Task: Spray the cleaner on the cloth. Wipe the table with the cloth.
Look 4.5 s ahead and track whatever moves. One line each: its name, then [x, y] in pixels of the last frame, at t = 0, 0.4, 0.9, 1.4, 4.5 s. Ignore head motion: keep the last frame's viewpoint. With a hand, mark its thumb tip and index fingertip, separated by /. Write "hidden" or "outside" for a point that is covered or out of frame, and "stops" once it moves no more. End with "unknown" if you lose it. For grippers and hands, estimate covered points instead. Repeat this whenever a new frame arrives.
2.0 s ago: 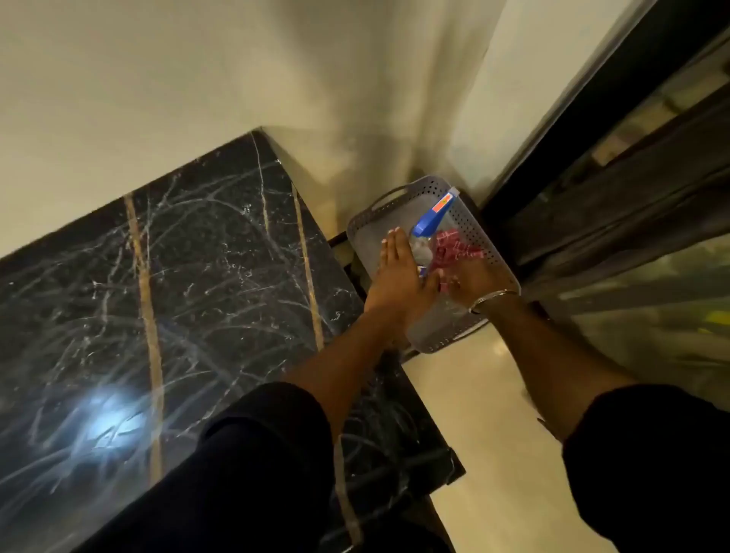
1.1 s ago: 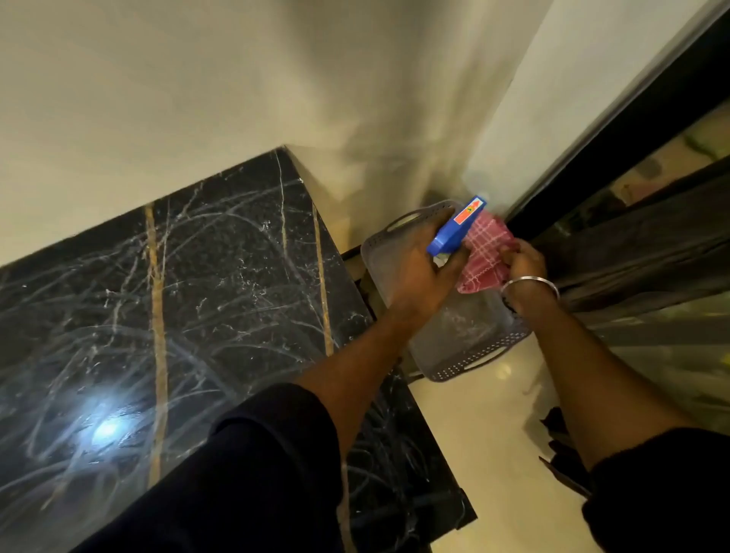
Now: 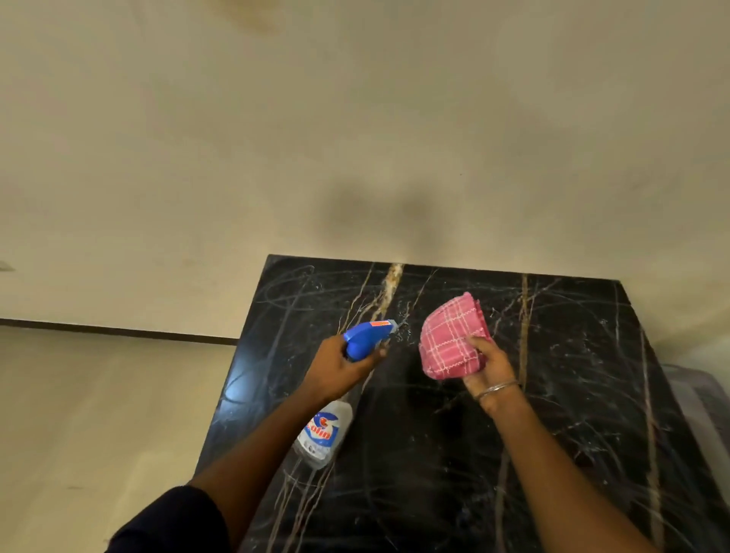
Colin spray bottle with blue nozzle: [338, 401] [374, 433] [383, 428] [409, 443] [272, 313]
pink checked cloth: [453, 336] [469, 348] [493, 356] [503, 368] [325, 267]
left hand: [383, 352]/[377, 348] [434, 372]/[420, 367] [443, 359]/[420, 364] [485, 374]/[452, 364] [287, 280]/[286, 293]
right hand: [463, 342]/[460, 331] [485, 350]/[472, 337] [507, 356]/[486, 342] [511, 365]/[490, 350] [316, 293]/[328, 272]

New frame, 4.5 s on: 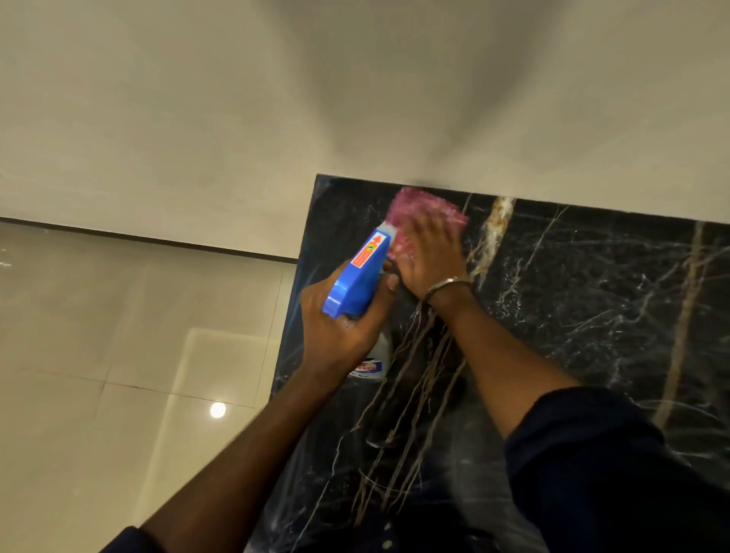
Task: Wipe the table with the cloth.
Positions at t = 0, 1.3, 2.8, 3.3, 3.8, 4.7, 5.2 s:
Colin spray bottle with blue nozzle: [363, 325] [272, 363] [259, 409] [249, 426] [235, 426] [222, 443] [246, 441]
pink checked cloth: [424, 221] [373, 243] [400, 315] [367, 318] [383, 321] [311, 341] [411, 327]
left hand: [389, 272]/[378, 283] [320, 265]/[307, 284] [312, 309]/[296, 328] [301, 321]/[287, 337] [286, 319]/[273, 339] [275, 331]/[261, 349] [304, 331]/[287, 352]
right hand: [396, 248]/[409, 211] [350, 273]/[363, 234] [372, 346]/[391, 301] [330, 345]/[357, 303] [344, 346]/[373, 306] [289, 387]/[287, 333] [370, 358]/[396, 316]

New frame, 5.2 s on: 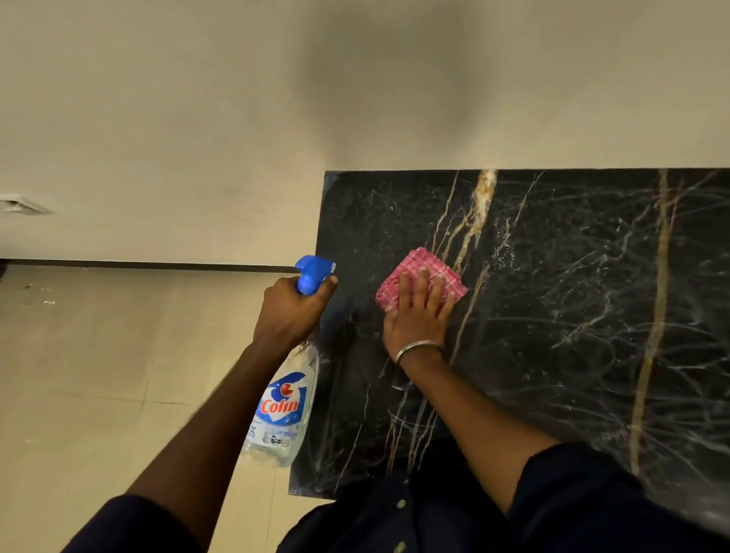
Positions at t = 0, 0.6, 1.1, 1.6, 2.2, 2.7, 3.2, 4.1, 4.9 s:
Colin spray bottle with blue nozzle: [291, 369] [292, 382] [322, 383] [376, 405] [367, 353] [410, 342] [429, 372] [386, 320] [371, 258]
pink checked cloth: [420, 283] [415, 268] [446, 304] [462, 313] [497, 261] [530, 276] [537, 283] [445, 255] [430, 192]
left hand: [330, 277]/[318, 299] [337, 291]/[322, 306] [374, 293]/[360, 303] [420, 304]/[406, 323] [416, 267]/[402, 280] [493, 255]/[460, 276] [517, 280]/[487, 300] [436, 230]/[421, 250] [423, 180]/[408, 198]
right hand: [388, 313]/[406, 275] [392, 296]/[400, 259] [431, 330]/[429, 294] [447, 341]/[442, 304] [505, 249]/[494, 248] [567, 264]/[523, 257] [574, 275]/[532, 266] [419, 285]/[417, 263] [401, 219]/[408, 201]

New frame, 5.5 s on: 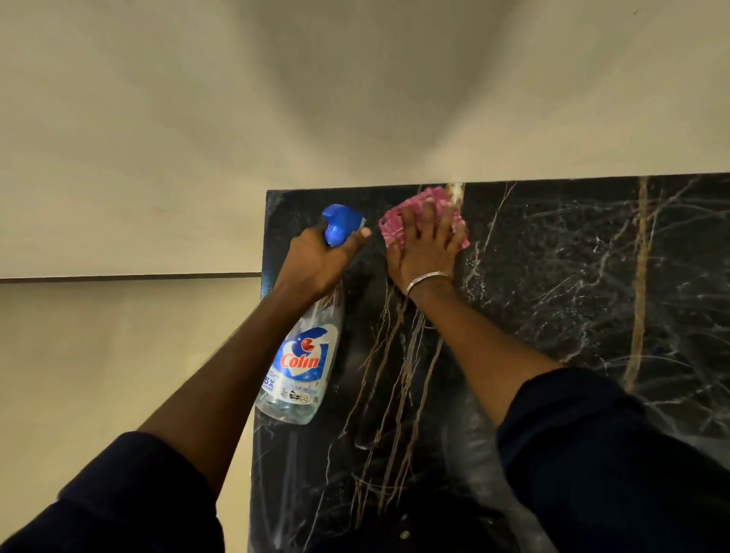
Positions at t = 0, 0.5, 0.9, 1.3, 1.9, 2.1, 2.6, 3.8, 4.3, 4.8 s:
Colin spray bottle with blue nozzle: [313, 324] [338, 332] [351, 359] [341, 397] [314, 435] [305, 441] [305, 452] [262, 487] [243, 501] [220, 491]
pink checked cloth: [423, 221] [499, 229] [480, 251] [446, 291] [454, 329] [456, 330] [426, 350] [394, 384] [348, 393] [370, 344]
left hand: [361, 228]/[347, 245] [388, 234]/[374, 253] [404, 258]/[389, 279] [402, 295]/[380, 313] [378, 334]/[360, 341] [371, 337]/[353, 344] [371, 352]/[355, 362] [324, 387]/[313, 392] [306, 392]/[292, 403] [276, 383]/[263, 396]
right hand: [394, 240]/[412, 206] [469, 241]/[492, 212] [462, 277]/[466, 241] [418, 314]/[432, 273] [424, 347]/[443, 306] [434, 349]/[444, 309] [408, 377]/[410, 335] [374, 414]/[381, 368] [318, 426]/[329, 379] [340, 368]/[357, 325]

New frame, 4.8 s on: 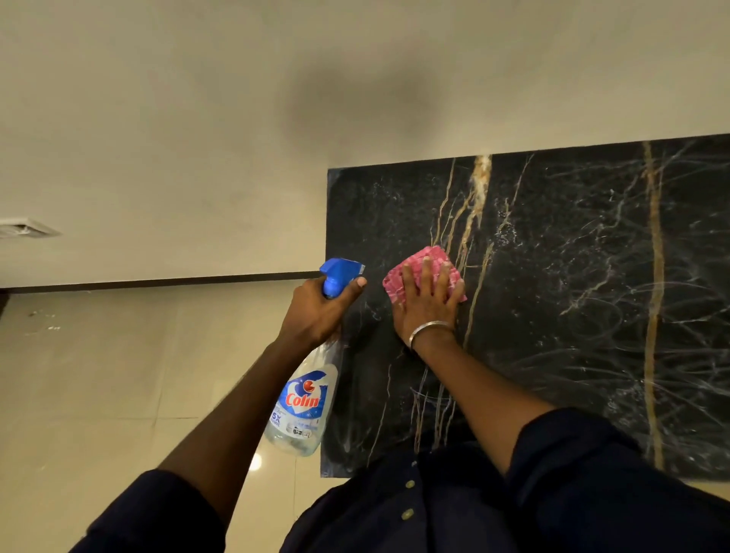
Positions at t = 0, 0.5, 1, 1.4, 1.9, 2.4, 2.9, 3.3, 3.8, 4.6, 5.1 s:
Colin spray bottle with blue nozzle: [314, 365] [305, 384] [308, 386] [320, 394] [328, 407] [324, 435] [313, 462] [314, 461] [319, 440] [363, 422] [408, 417]
pink checked cloth: [422, 277] [416, 283] [371, 343] [444, 321] [444, 351] [429, 369] [396, 382] [388, 391] [446, 409] [471, 315] [482, 357]
left hand: [358, 277]/[344, 295] [344, 295]/[332, 313] [350, 297]/[338, 315] [362, 304]/[351, 317] [378, 320]/[367, 335] [376, 347]/[364, 362] [357, 363]/[346, 386] [358, 365]/[344, 389] [364, 350]/[355, 362] [412, 333]/[402, 349] [443, 320]/[431, 338]
right hand: [397, 298]/[410, 263] [397, 310]/[405, 274] [370, 381]/[352, 339] [425, 355]/[429, 316] [443, 391]/[425, 353] [440, 400]/[412, 372] [411, 411]/[382, 388] [393, 434]/[370, 396] [460, 444]/[425, 415] [471, 346]/[453, 316] [496, 392]/[464, 370]

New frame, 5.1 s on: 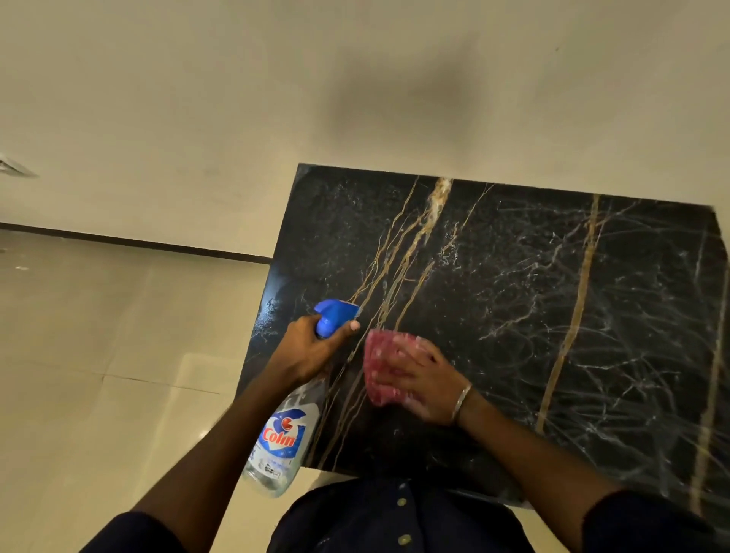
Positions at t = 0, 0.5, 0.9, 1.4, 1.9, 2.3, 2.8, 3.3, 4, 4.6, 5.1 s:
Colin spray bottle with blue nozzle: [297, 405] [299, 409] [314, 376] [316, 374] [351, 376] [384, 381] [406, 376] [418, 365] [364, 332] [356, 308] [344, 315]
pink checked cloth: [396, 366] [380, 284] [406, 277] [410, 321] [485, 314] [493, 315] [495, 311] [501, 303] [445, 259] [422, 232] [388, 227]
left hand: [351, 322]/[339, 337] [343, 320]/[334, 337] [361, 294]/[354, 308] [368, 291]/[357, 307] [428, 297]/[401, 317] [467, 303]/[441, 326] [489, 298]/[461, 314] [494, 289]/[470, 304] [413, 259]/[395, 278] [402, 235]/[383, 260] [387, 240]/[367, 266]
right hand: [401, 401]/[377, 375] [372, 317]/[362, 288] [400, 302]/[390, 273] [408, 347]/[390, 327] [516, 297]/[473, 294] [532, 303]/[481, 292] [529, 303]/[489, 293] [534, 294]/[496, 284] [423, 278]/[424, 250] [404, 253]/[408, 224] [371, 257]/[370, 223]

